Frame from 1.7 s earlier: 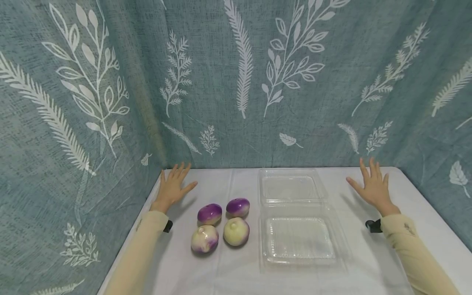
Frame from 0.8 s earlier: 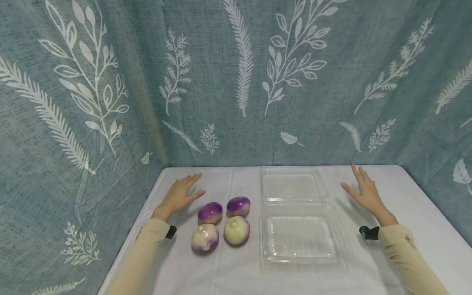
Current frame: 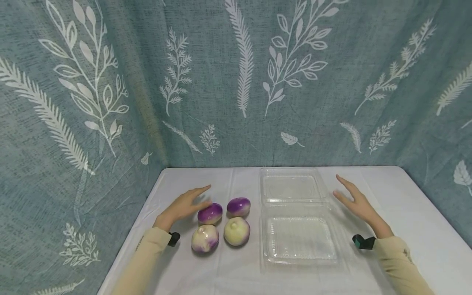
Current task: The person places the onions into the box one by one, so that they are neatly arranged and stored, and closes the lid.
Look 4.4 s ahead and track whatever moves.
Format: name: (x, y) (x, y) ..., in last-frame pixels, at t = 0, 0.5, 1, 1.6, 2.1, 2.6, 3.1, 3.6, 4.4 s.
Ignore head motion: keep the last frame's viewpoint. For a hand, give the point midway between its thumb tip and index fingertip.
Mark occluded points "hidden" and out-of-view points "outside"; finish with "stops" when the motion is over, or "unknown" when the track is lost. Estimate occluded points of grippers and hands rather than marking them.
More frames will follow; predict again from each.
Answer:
purple onion: (210, 215) (210, 215) (210, 215) (210, 215) (210, 213) (209, 209) (213, 205) (218, 203) (228, 197)
left hand: (203, 192) (204, 198) (205, 203) (205, 208) (205, 206) (205, 203) (209, 200) (213, 199) (224, 194)
right hand: (323, 183) (319, 188) (317, 192) (315, 196) stops

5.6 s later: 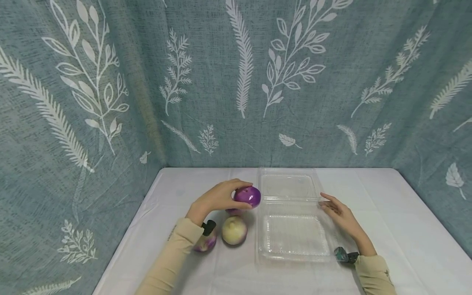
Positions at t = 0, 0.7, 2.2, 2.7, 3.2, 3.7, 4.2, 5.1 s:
purple onion: (247, 197) (257, 199) (271, 210) (273, 212) (274, 214) (275, 216) (275, 218) (276, 220)
left hand: (242, 194) (251, 196) (265, 207) (268, 209) (269, 212) (269, 215) (270, 216) (270, 218)

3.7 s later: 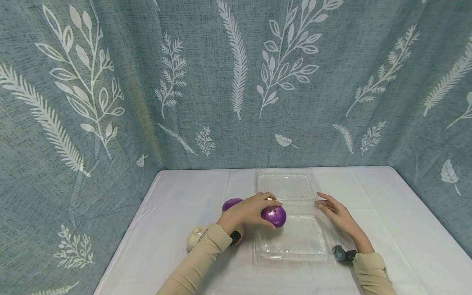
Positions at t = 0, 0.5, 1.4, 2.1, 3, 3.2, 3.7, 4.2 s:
left hand: (267, 215) (268, 216) (268, 219) (268, 219) (263, 213) (261, 211) (256, 209) (249, 207)

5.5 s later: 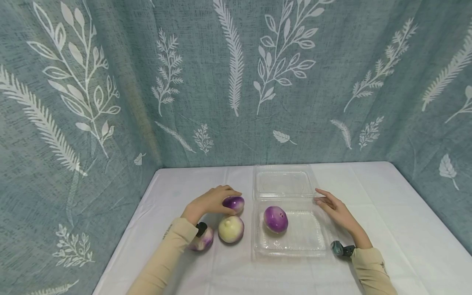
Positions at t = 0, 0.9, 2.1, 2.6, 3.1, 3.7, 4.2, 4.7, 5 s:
purple onion: (233, 206) (233, 205) (233, 198) (238, 194) (243, 193) (250, 191) (257, 191) (263, 190) (267, 191)
left hand: (229, 202) (227, 202) (227, 196) (232, 194) (236, 191) (243, 190) (250, 189) (256, 190) (260, 190)

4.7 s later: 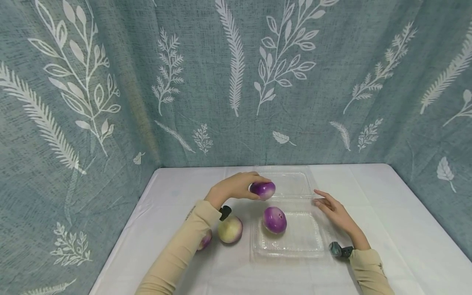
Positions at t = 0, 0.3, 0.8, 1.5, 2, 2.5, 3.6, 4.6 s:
purple onion: (263, 191) (266, 191) (272, 191) (280, 194) (284, 198) (289, 200) (296, 205) (302, 208)
left hand: (256, 190) (259, 190) (265, 191) (272, 193) (276, 197) (280, 198) (286, 204) (292, 207)

